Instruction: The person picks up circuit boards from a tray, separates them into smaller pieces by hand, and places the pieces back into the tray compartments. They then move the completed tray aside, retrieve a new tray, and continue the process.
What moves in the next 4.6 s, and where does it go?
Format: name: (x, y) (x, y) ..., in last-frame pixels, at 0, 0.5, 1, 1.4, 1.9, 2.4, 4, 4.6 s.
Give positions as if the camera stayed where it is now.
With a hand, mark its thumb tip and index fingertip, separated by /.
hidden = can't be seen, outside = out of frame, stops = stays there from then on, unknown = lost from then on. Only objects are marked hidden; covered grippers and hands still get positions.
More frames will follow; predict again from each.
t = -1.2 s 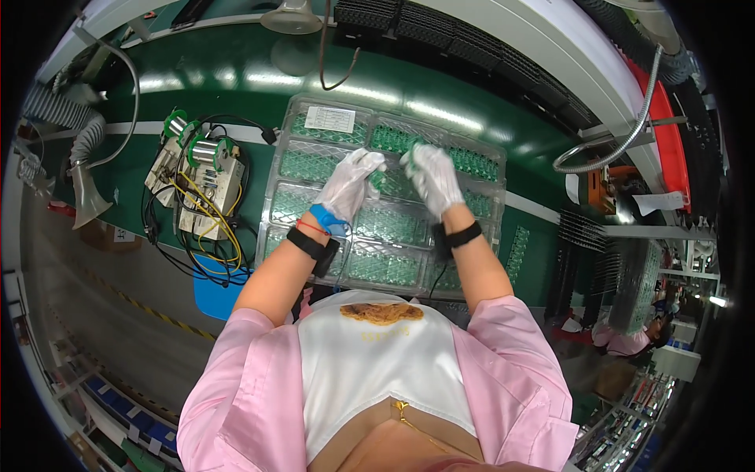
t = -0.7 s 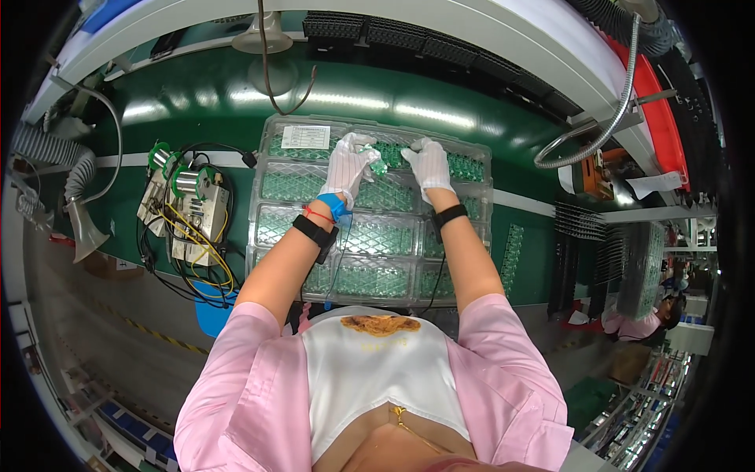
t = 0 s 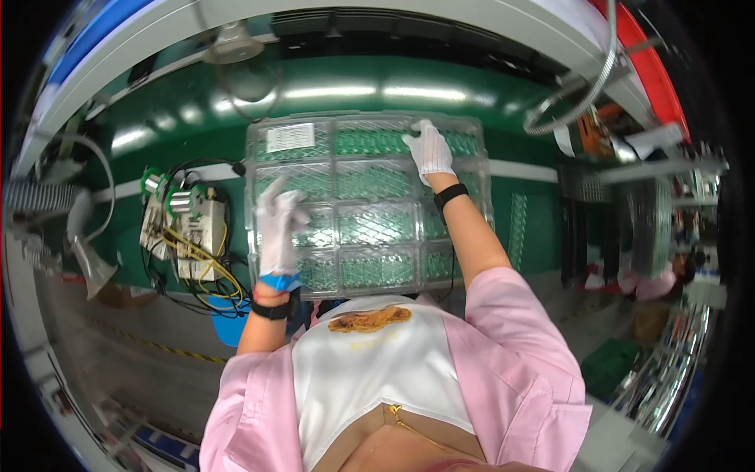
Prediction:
long green circuit board panel: (517, 230) (517, 223) (482, 244) (262, 352) (180, 306) (180, 269) (226, 246) (215, 256)
small green circuit board piece: hidden hidden hidden hidden hidden (279, 144) (260, 150) (260, 150)
left hand: (292, 194)/(281, 178) (248, 247)/(249, 229) (343, 267)/(342, 237) (295, 269)/(291, 258) (271, 279)/(276, 272) (258, 254)/(259, 239) (275, 225)/(274, 218) (267, 236)/(266, 218)
right hand: (405, 132)/(415, 126) (507, 247)/(523, 248) (468, 269)/(476, 265) (307, 288)/(307, 255) (237, 273)/(252, 259) (288, 135)/(294, 130) (252, 179)/(266, 170) (285, 139)/(292, 135)

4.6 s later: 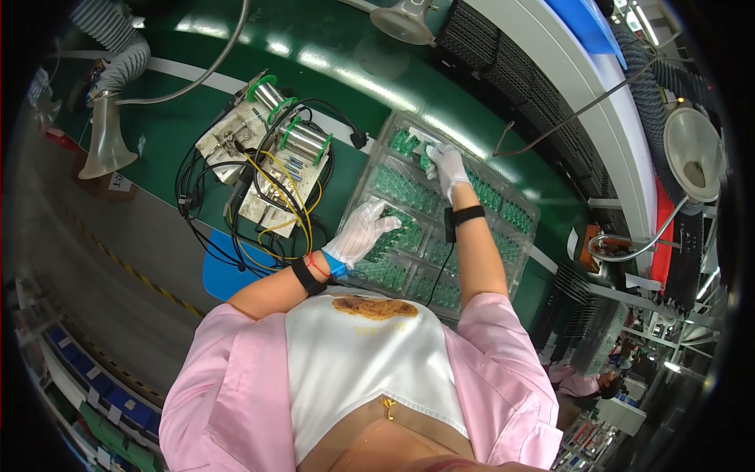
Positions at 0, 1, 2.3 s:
left hand: (391, 226)/(393, 209) (408, 233)/(402, 219) (392, 225)/(391, 208)
right hand: (426, 147)/(427, 146) (423, 185)/(422, 197) (441, 155)/(441, 160)

